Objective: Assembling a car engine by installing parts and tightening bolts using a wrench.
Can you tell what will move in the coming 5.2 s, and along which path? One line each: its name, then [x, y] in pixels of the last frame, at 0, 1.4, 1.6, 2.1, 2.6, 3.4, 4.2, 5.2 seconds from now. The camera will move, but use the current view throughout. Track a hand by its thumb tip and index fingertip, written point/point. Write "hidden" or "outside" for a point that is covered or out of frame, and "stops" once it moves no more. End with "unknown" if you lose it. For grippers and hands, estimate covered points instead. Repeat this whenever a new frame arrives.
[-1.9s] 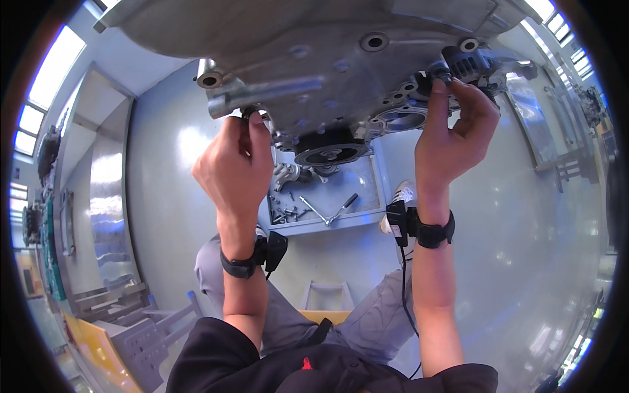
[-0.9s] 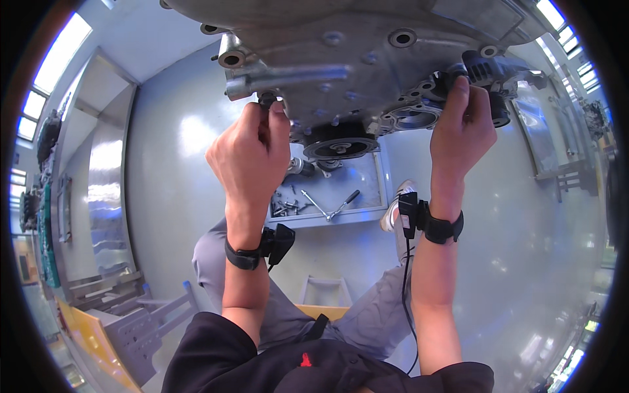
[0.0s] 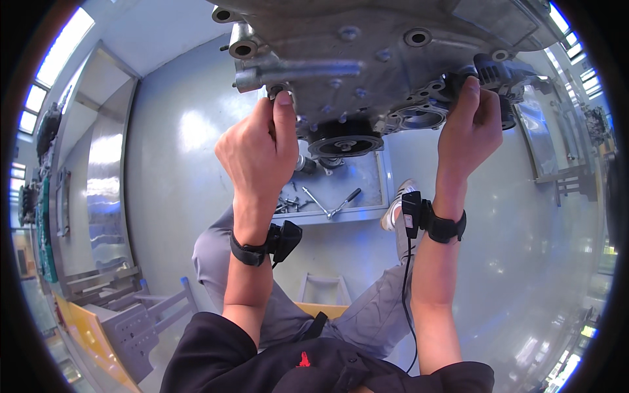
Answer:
left hand: [287, 100]/[277, 122] [283, 95]/[276, 124] [284, 95]/[275, 122] [288, 101]/[277, 121] [289, 97]/[277, 128] [291, 99]/[280, 127] [290, 99]/[270, 119] [284, 100]/[262, 120]
right hand: [462, 79]/[461, 94] [472, 81]/[466, 95] [465, 79]/[458, 95] [481, 85]/[464, 95] [476, 83]/[462, 96] [479, 85]/[462, 99] [467, 82]/[458, 97] [470, 79]/[459, 101]

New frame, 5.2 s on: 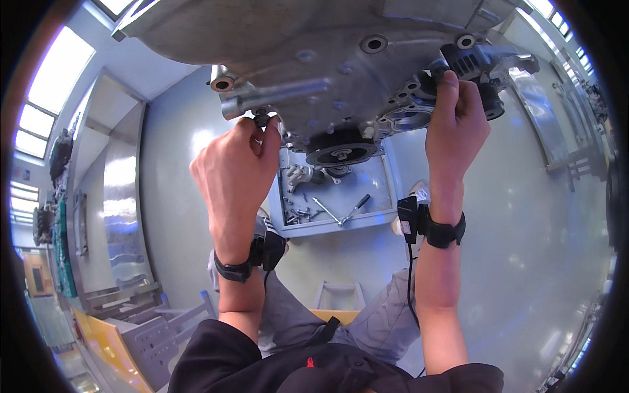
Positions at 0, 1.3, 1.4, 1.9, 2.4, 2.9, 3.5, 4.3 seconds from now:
right hand: [447, 73]/[441, 97] [444, 81]/[438, 100] [448, 81]/[438, 103] [445, 79]/[440, 96] [439, 84]/[439, 96] [447, 78]/[446, 89] [443, 76]/[440, 92] [451, 78]/[446, 92]

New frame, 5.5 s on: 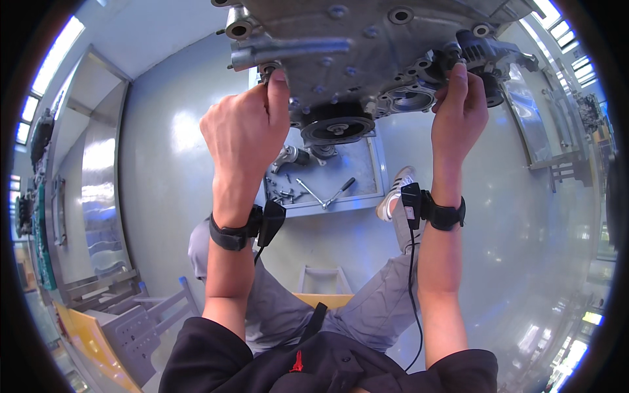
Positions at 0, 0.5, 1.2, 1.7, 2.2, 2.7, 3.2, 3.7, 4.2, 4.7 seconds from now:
left hand: [289, 81]/[265, 114] [288, 80]/[265, 113] [277, 78]/[260, 110] [278, 82]/[262, 110] [281, 86]/[266, 108] [279, 79]/[264, 109] [280, 79]/[264, 108] [279, 83]/[263, 111] [280, 85]/[266, 117] [283, 89]/[270, 115]
right hand: [453, 66]/[444, 77] [452, 63]/[448, 73] [455, 63]/[456, 71] [457, 64]/[475, 65] [457, 63]/[474, 63] [457, 62]/[473, 62] [454, 65]/[472, 64] [456, 63]/[472, 63] [454, 64]/[466, 64] [454, 67]/[464, 66]

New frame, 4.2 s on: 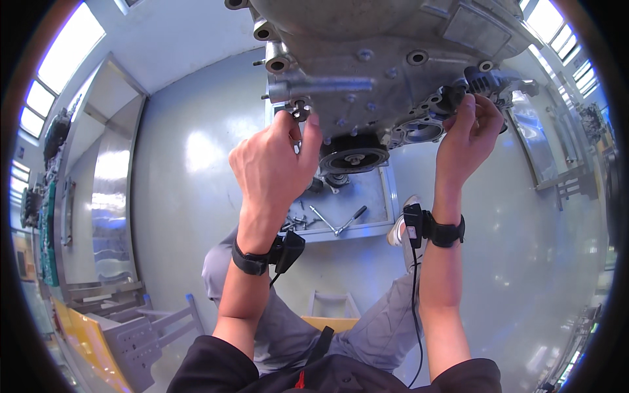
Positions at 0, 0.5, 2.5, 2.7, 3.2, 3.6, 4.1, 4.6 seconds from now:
dark hex-head bolt: [299, 112] [300, 113] [310, 194] [307, 208] hidden hidden hidden hidden
dark hex-head bolt: [470, 95] [467, 97] [313, 211] [314, 205] hidden hidden hidden hidden
left hand: [306, 117]/[292, 145] [308, 120]/[295, 144] [315, 196]/[310, 205] [309, 213]/[305, 205] [283, 228]/[291, 226] [280, 218]/[285, 217] [285, 223]/[287, 221] [292, 219]/[291, 212]
right hand: [462, 97]/[472, 96] [462, 100]/[471, 98] [320, 188]/[314, 199] [311, 188]/[309, 203] [323, 254]/[313, 253] [386, 299]/[386, 297] [395, 303]/[397, 302] [357, 314]/[360, 312]

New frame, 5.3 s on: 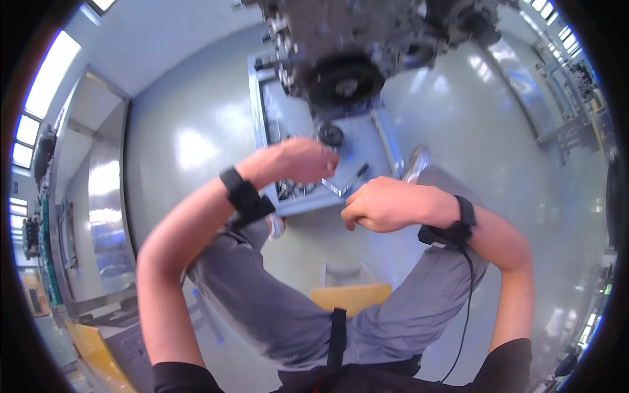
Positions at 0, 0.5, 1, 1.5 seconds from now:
left hand: [328, 172]/[327, 167] [319, 168]/[314, 164] [336, 156]/[332, 149] [327, 155]/[323, 150]
right hand: [366, 216]/[357, 223] [340, 65]/[347, 67] [356, 43]/[364, 51] [353, 44]/[363, 47]

